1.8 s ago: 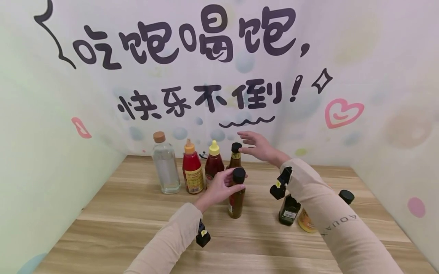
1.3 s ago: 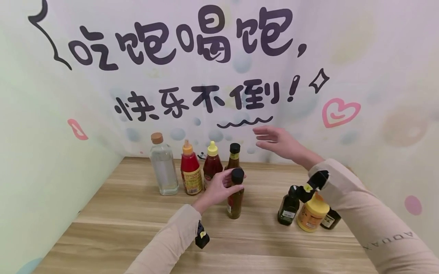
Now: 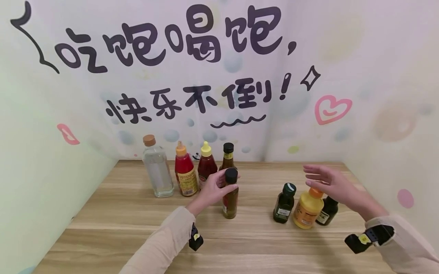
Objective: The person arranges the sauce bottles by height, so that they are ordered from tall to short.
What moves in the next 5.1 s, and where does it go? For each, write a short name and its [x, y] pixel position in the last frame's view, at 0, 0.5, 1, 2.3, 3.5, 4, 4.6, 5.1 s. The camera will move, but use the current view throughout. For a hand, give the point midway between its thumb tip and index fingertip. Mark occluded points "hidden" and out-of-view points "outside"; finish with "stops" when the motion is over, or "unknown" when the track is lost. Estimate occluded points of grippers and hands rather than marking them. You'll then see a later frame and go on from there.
slim oil bottle with red label and black cap: [230, 196] [231, 195] [231, 195] [235, 192] [255, 183] [252, 178] [250, 175] [248, 175]
left hand: [237, 179] [237, 178] [237, 178] [237, 179] [259, 169] [257, 166] [255, 164] [253, 164]
right hand: [304, 174] [306, 184] [306, 188] stops

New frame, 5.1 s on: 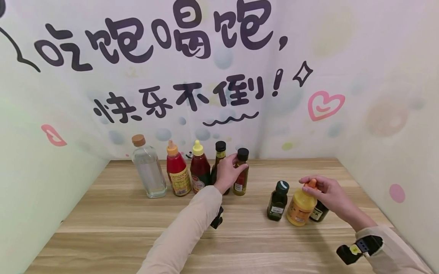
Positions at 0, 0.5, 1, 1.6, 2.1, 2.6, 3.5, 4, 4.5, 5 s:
left hand: [246, 162] [245, 161] [244, 162] [243, 163] [238, 164] [235, 168] [270, 180] [284, 186] [284, 189] [283, 189]

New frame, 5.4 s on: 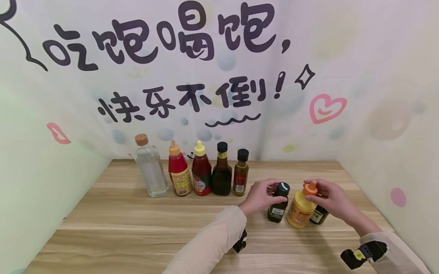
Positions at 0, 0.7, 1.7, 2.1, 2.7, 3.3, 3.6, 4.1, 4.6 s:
yellow mustard bottle with orange cap: [302, 207] [295, 185] [266, 174] [261, 176] [259, 176] [259, 176] [259, 175] stops
right hand: [303, 189] [294, 169] [264, 162] [260, 163] [258, 163] [258, 163] [259, 162] [273, 153] [301, 157]

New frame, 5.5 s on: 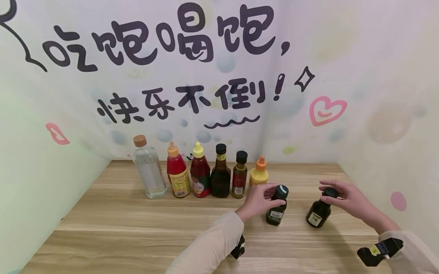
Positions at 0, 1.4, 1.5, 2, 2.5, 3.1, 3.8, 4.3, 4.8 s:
small dark green bottle with white-marked cap: [277, 205] [278, 206] [278, 205] [278, 191] [278, 186] stops
left hand: [282, 193] [283, 194] [284, 193] [285, 179] [285, 175] stops

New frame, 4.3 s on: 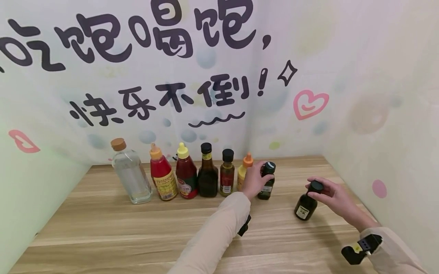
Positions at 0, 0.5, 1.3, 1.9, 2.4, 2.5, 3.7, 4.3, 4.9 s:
small black bottle with cream label: [307, 202] [308, 201] [308, 198] [303, 185] [295, 178] [291, 177] [283, 182] stops
right hand: [307, 186] [307, 187] [309, 184] [302, 170] [293, 164] [289, 164] [282, 169] [283, 169] [293, 168]

